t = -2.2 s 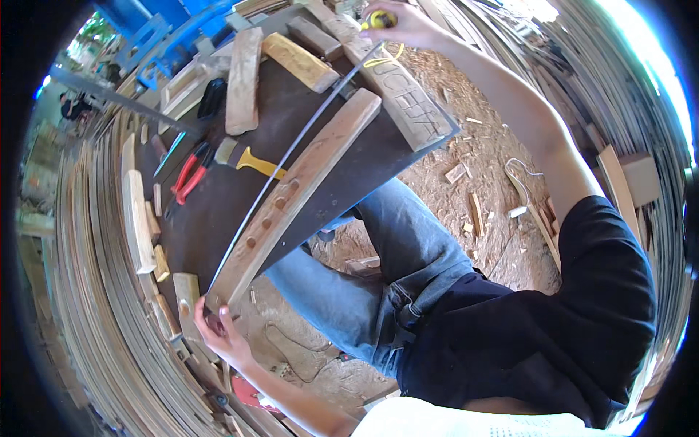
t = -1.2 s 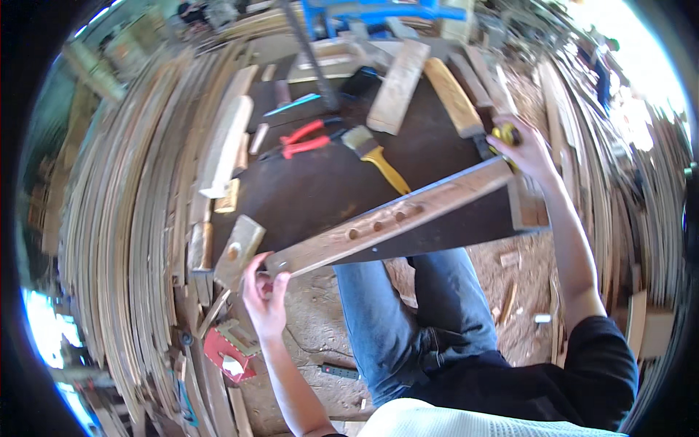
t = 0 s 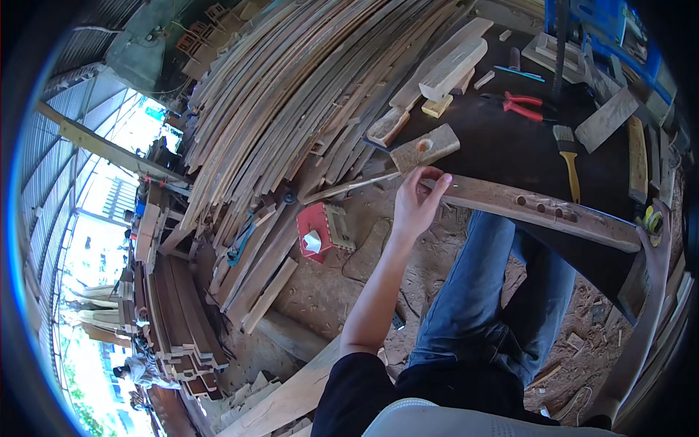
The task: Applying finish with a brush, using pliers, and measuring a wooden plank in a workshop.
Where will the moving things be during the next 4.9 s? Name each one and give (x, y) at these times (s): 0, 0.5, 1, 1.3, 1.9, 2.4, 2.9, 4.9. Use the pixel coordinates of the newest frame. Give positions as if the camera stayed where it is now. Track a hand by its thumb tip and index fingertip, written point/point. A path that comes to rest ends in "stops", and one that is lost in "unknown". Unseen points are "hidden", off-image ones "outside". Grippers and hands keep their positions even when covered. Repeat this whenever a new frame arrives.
long wooden plank with drilled holes: (548, 210) (537, 213) (538, 214) (536, 215) (531, 253) (542, 266) (515, 262) (541, 122)
yellow tape measure: (652, 222) (648, 211) (651, 214) (651, 219) (645, 231) (639, 237) (641, 233) (635, 237)
left hand: (448, 179)/(440, 177) (428, 184)/(425, 181) (430, 183)/(426, 179) (429, 182)/(430, 179) (412, 199)/(417, 199) (422, 206)/(429, 206) (434, 193)/(439, 192) (241, 20)/(267, 14)
right hand: (646, 230)/(656, 201) (639, 221)/(647, 190) (641, 223)/(649, 194) (642, 228)/(651, 199) (637, 236)/(647, 208) (625, 237)/(638, 216) (629, 230)/(643, 213) (622, 235)/(640, 218)

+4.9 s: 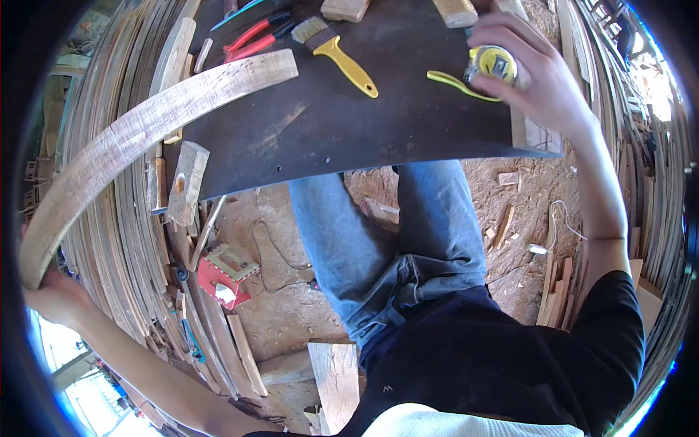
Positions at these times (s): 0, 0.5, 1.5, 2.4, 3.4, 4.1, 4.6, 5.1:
long wooden plank with drilled holes: (126, 139) (156, 149) (204, 189) (168, 243) (184, 218) (190, 213) (223, 169) (246, 147)
right hand: (465, 79)/(479, 43) (317, 154)/(319, 147) (397, 247)/(383, 232) (322, 174)/(345, 180) (448, 173)/(441, 149) (448, 198)/(440, 179) (443, 190)/(441, 183) (471, 179)/(475, 160)

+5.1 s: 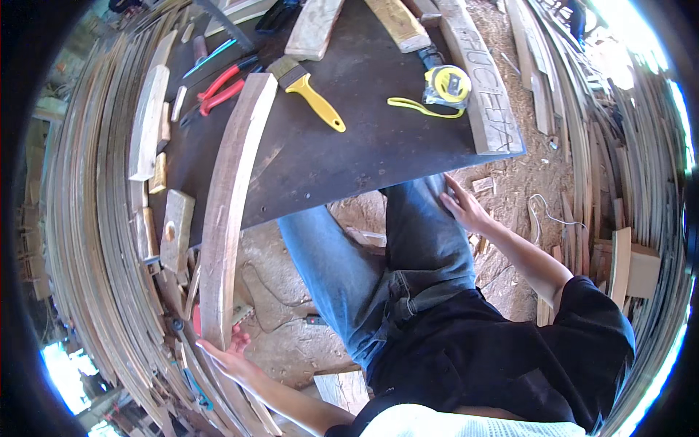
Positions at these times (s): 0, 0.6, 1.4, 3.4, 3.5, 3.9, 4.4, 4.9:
long wooden plank with drilled holes: (228, 191) (226, 209) (251, 223) (244, 193) (244, 193) (244, 193) (253, 180) (241, 197)
yellow tape measure: (447, 86) (447, 86) (447, 82) (284, 274) (285, 272) (298, 177) (297, 172) (279, 168)
left hand: (196, 341)/(209, 327) (209, 331)/(218, 316) (206, 362)/(209, 346) (274, 278)/(253, 258) (272, 277)/(252, 257) (238, 246)/(231, 244) (239, 223)/(234, 224) (248, 223)/(226, 210)
right hand: (444, 192)/(446, 173) (453, 91)/(449, 35) (439, 99)/(442, 64) (295, 279)/(263, 279) (296, 277)/(265, 278) (304, 185)/(272, 182) (305, 182)/(271, 173) (290, 180)/(255, 173)

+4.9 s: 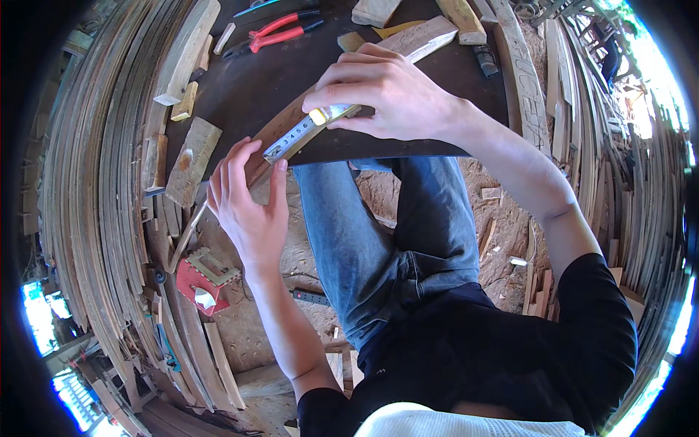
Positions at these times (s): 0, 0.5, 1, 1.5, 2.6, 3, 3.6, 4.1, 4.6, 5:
long wooden plank with drilled holes: (297, 120) (303, 104) (344, 81) (378, 73) (307, 115) (313, 115) (324, 98) (338, 96) (359, 93) (354, 92)
yellow tape measure: (333, 110) (326, 135) (453, 38) (484, 41) (512, 71) (511, 71) (508, 80) (502, 81) (493, 76) (493, 78)
left hand: (278, 163)/(258, 145) (275, 162)/(264, 158) (270, 165)/(259, 161) (248, 172)/(243, 164) (251, 168)/(241, 163) (251, 168)/(236, 161) (251, 172)/(239, 164) (253, 172)/(242, 172) stops
right hand: (336, 128)/(307, 109) (329, 138)/(304, 131) (449, 51)/(436, 28) (480, 52)/(466, 28) (502, 80)/(502, 57) (501, 79)/(501, 58) (498, 85)/(499, 62) (495, 87)/(495, 65) (488, 83)/(491, 63) (487, 87)/(493, 63)

